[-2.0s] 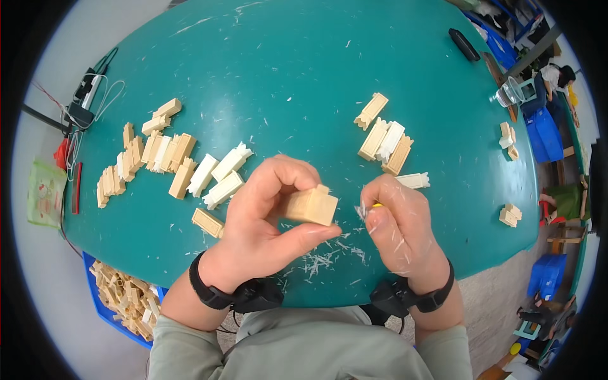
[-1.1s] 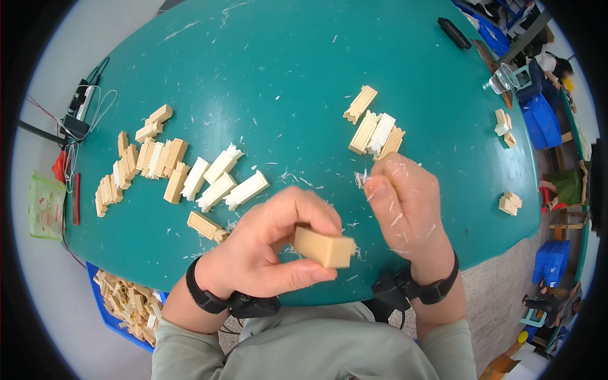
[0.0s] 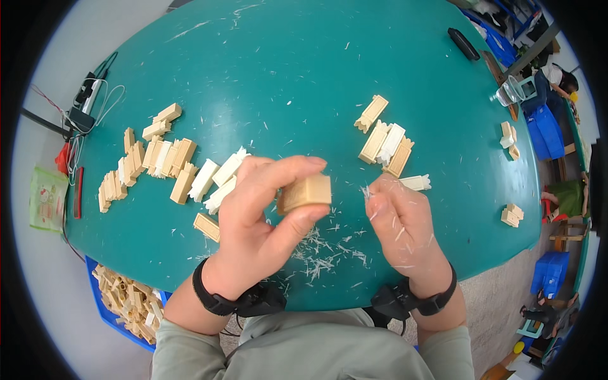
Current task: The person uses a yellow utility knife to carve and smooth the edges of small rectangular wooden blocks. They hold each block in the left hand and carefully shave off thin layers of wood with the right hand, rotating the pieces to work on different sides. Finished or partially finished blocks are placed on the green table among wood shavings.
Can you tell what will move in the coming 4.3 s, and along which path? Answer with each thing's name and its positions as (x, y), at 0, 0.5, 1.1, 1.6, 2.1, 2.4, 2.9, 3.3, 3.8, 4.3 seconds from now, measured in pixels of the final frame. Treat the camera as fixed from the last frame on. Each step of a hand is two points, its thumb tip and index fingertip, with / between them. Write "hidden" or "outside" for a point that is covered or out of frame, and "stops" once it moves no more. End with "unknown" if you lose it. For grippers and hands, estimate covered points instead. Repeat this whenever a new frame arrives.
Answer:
yellow utility knife: (369, 193) (388, 215) (378, 215) (362, 223) (365, 221) (368, 218) (379, 183) (394, 169) (387, 184) (380, 200)
tan carved block: (306, 194) (339, 216) (335, 180) (342, 179) (334, 177) (340, 182) (330, 204) stops
beige carved block: (371, 112) (371, 112) (371, 112) (371, 112) (371, 112) (371, 112) (371, 112) (355, 109) (272, 184) (349, 201)
left hand: (320, 208)/(304, 183) (331, 231)/(338, 164) (317, 206)/(307, 188) (323, 216)/(318, 209) (317, 218)/(314, 214) (317, 217)/(314, 212) (320, 161)/(314, 136) (355, 115)/(339, 107) (271, 191)/(273, 176) (349, 224)/(355, 174)
right hand: (356, 204)/(372, 211) (352, 216)/(368, 214) (357, 222)/(371, 223) (336, 233)/(359, 229) (333, 228)/(361, 225) (338, 224)/(364, 224) (379, 190)/(385, 207) (395, 174)/(394, 197) (398, 168)/(388, 188) (379, 206)/(377, 213)

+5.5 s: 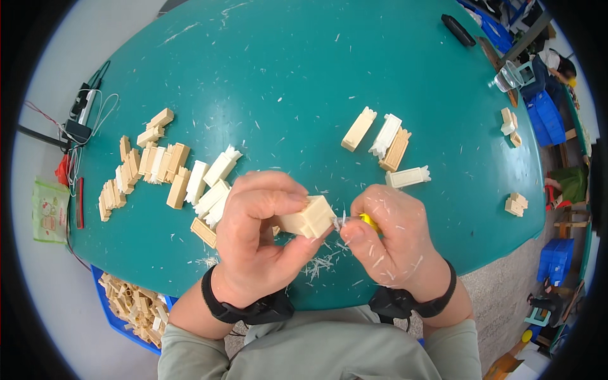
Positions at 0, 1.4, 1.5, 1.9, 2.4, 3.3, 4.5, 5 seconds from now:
yellow utility knife: (365, 220) (366, 223) (367, 224) (379, 191) (351, 208) (376, 217) (360, 220) (360, 219)
beige carved block: (308, 218) (310, 221) (311, 220) (327, 263) (308, 217) (295, 190) (337, 178) (331, 177)
left hand: (322, 230)/(298, 199) (327, 243)/(308, 193) (325, 245)/(308, 197) (331, 282)/(327, 239) (319, 229)/(306, 200) (295, 197)/(272, 158) (317, 221)/(312, 210) (314, 220)/(309, 214)
right hand: (332, 229)/(361, 224) (338, 239)/(363, 225) (336, 241)/(364, 226) (351, 201)/(378, 204) (345, 215)/(365, 222) (340, 230)/(364, 222) (334, 232)/(356, 227) (328, 227)/(358, 222)

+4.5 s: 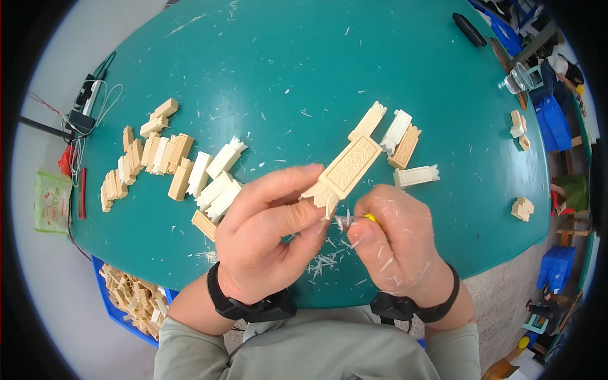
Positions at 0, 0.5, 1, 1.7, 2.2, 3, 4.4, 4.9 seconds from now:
yellow utility knife: (367, 218) (367, 217) (413, 184) (464, 141) (435, 163) (444, 209) (408, 220) (452, 210)
beige carved block: (346, 173) (339, 172) (331, 210) (294, 184) (272, 168) stops
cream carved block: (369, 121) (369, 121) (369, 121) (380, 108) (425, 213) (400, 194) (400, 182) (417, 193)
left hand: (322, 217)/(317, 206) (319, 216)/(314, 210) (315, 210)/(313, 186) (361, 126)/(361, 95) (387, 224)/(392, 151) (359, 216)/(360, 187) (355, 221)/(357, 216) (361, 211)/(354, 174)
right hand: (339, 230)/(363, 226) (334, 224)/(365, 220) (409, 203)/(403, 214) (472, 146)/(445, 167) (441, 170)/(422, 182) (398, 215)/(418, 186) (375, 230)/(400, 218) (410, 200)/(417, 180)

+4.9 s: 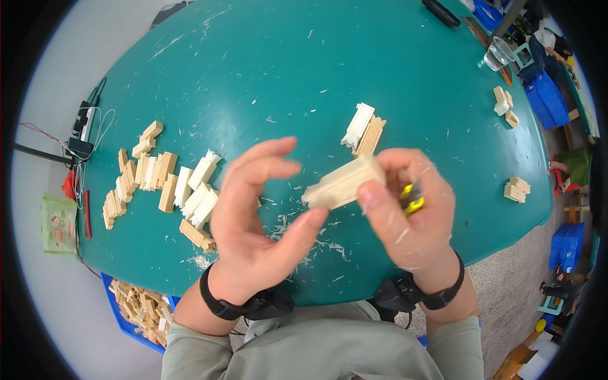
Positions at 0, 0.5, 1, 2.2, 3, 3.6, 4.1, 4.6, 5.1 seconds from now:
yellow utility knife: (411, 199) (360, 212) (357, 214) (365, 217) (354, 207) (368, 211) (360, 203) stops
cream carved block: (344, 183) (292, 205) (288, 209) (299, 225) (294, 205) (309, 218) (313, 215) (311, 210) (312, 209)
left hand: (313, 207)/(299, 172) (319, 228)/(294, 182) (316, 225)/(279, 190) (323, 242)/(302, 199) (326, 233)/(298, 170) (314, 245)/(315, 200) (323, 240)/(324, 192) (320, 217)/(307, 201) (319, 215)/(304, 203)
right hand: (360, 192)/(371, 171) (332, 224)/(353, 212) (327, 223)/(355, 218) (327, 229)/(366, 216) (346, 209)/(365, 213) (334, 228)/(366, 215) (353, 204)/(374, 214) (333, 211)/(363, 215) (332, 212)/(365, 216)

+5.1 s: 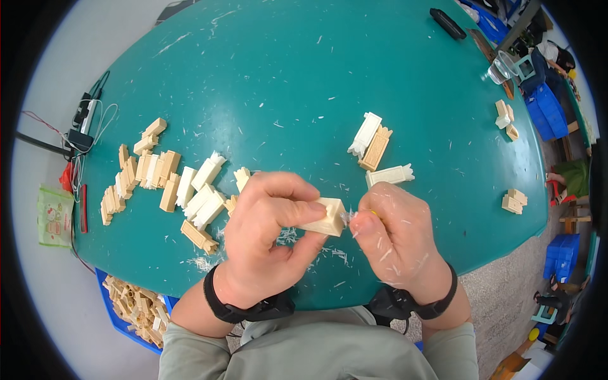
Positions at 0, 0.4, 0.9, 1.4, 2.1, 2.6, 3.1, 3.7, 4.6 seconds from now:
yellow utility knife: (369, 214) (371, 187) (407, 194) (473, 184) (383, 217) (360, 218) (355, 226) (373, 215) (411, 201)
cream carved block: (322, 217) (319, 217) (324, 209) (267, 196) stops
ivory white carved block: (390, 176) (390, 176) (401, 176) (410, 177) (326, 217) (321, 180) (326, 179) (325, 187) (345, 192)
left hand: (326, 222)/(315, 210) (333, 233)/(318, 197) (331, 218)/(332, 202) (383, 196)/(394, 177) (333, 226)/(319, 179) (313, 217)/(301, 208) (317, 222)/(304, 220) (315, 227)/(298, 226) (311, 219)/(313, 210)
right hand: (340, 220)/(371, 225) (355, 201)/(375, 209) (374, 182)/(384, 190) (456, 154)/(454, 147) (337, 230)/(344, 195) (335, 229)/(353, 223) (323, 237)/(352, 231) (342, 227)/(362, 219) (367, 192)/(380, 190)

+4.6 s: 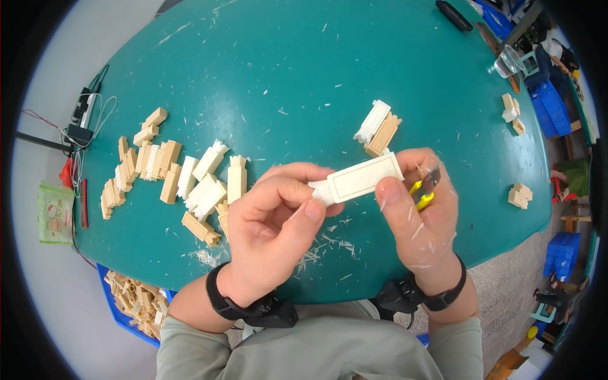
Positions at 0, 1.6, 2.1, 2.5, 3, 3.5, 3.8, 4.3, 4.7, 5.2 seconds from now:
yellow utility knife: (424, 191) (375, 212) (433, 185) (391, 216) (369, 213) (369, 215) (375, 200) (373, 215) (376, 212) (397, 193)
ivory white carved block: (359, 179) (351, 171) (367, 184) (320, 197) (310, 210) (309, 212) (325, 232) (314, 222) (314, 223) (336, 210)
left hand: (320, 209)/(321, 200) (323, 222)/(322, 213) (338, 233)/(333, 216) (335, 226)/(326, 176) (324, 226)/(299, 188) (328, 230)/(304, 195) (334, 245)/(320, 207) (333, 237)/(316, 199) (332, 243)/(319, 205) (346, 241)/(346, 185)
right hand: (378, 180)/(391, 179) (339, 220)/(373, 209) (395, 168)/(390, 165) (351, 227)/(360, 191) (341, 223)/(364, 218) (340, 222)/(366, 217) (351, 211)/(375, 210) (339, 227)/(371, 216) (341, 221)/(376, 214) (361, 208)/(380, 207)

